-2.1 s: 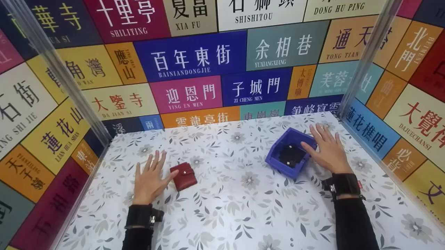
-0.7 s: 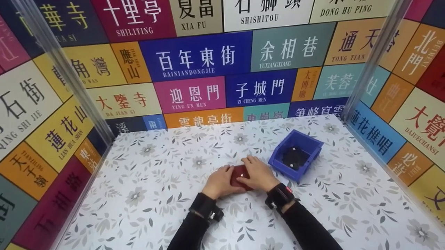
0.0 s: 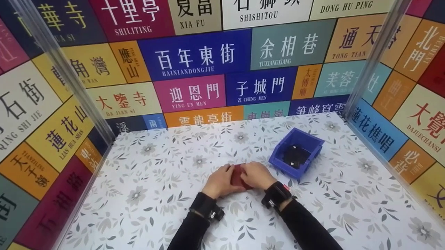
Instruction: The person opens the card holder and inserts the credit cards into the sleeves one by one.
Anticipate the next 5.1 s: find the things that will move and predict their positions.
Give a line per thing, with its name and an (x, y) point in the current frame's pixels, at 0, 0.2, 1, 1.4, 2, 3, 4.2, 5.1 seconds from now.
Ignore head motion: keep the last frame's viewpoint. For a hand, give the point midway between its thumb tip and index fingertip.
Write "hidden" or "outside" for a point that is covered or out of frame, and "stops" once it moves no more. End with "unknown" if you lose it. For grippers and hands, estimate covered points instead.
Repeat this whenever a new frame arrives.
left hand: (243, 173) (242, 173) (246, 171) (247, 171) (221, 178) stops
right hand: (247, 170) (255, 168) (267, 168) (267, 168) (267, 168) (283, 127) (294, 145) (297, 126)

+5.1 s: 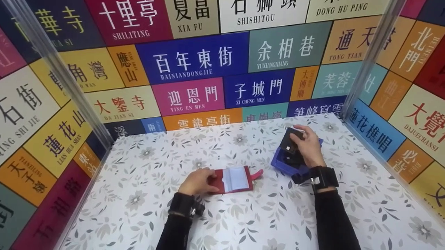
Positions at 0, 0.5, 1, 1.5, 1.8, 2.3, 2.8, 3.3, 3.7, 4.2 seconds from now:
black credit card: (291, 140) (281, 145) (230, 165) (215, 161) (208, 159) (206, 160) (213, 166) (219, 173) (221, 174) (223, 177)
left hand: (222, 181) (223, 178) (232, 161) (220, 158) (214, 155) (210, 150) (213, 156) (220, 169) (221, 170) (223, 173)
right hand: (296, 128) (283, 134) (236, 156) (237, 169) (245, 175) stops

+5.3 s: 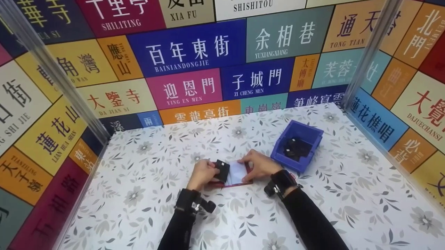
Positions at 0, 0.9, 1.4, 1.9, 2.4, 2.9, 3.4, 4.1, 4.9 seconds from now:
black credit card: (221, 171) (220, 169) (222, 170) (227, 171) (234, 172) (239, 172) (237, 171) (232, 171) (228, 170)
left hand: (221, 166) (221, 165) (222, 166) (228, 167) (234, 167) (240, 167) (226, 170) stops
right hand: (244, 169) (244, 169) (244, 169) (244, 169) (245, 170) (245, 170) (245, 169) (239, 159) (236, 155)

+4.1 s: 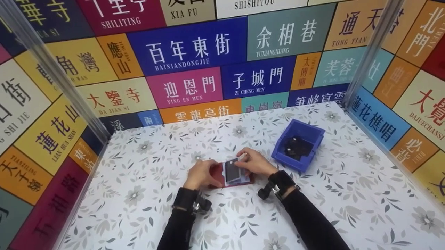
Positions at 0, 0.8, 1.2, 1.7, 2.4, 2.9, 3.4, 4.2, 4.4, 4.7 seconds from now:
black credit card: (233, 170) (229, 169) (219, 175) stops
right hand: (240, 158) (237, 155) (228, 169) (266, 120) (299, 134) (298, 143) (305, 122) (302, 116) (306, 113) (307, 112)

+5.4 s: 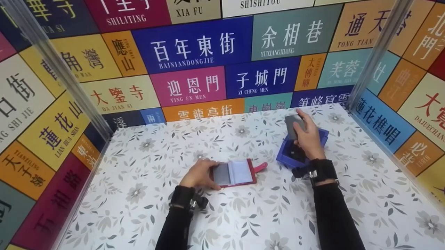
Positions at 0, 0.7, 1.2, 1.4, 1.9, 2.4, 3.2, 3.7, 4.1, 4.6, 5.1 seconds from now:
black credit card: (294, 126) (281, 128) (283, 126) (283, 126) (239, 152) (237, 162) (234, 172) (223, 173) stops
right hand: (300, 112) (279, 131) (288, 116) (287, 117) (245, 143) (239, 155) (237, 165) (232, 167) (230, 167) (230, 169) (241, 160)

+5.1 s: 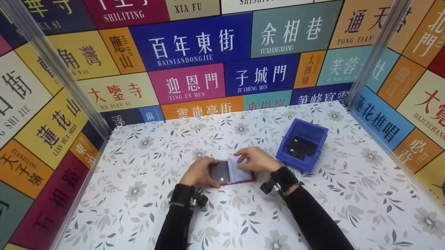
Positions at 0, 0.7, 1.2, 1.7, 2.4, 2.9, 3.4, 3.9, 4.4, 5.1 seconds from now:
black credit card: hidden hidden hidden hidden (303, 123) (304, 124) (306, 117) (302, 119) (302, 119) (269, 128)
right hand: (241, 158) (292, 119) (296, 143) (297, 142) (314, 113) (313, 111) (314, 110) (305, 113) (309, 112) (276, 119)

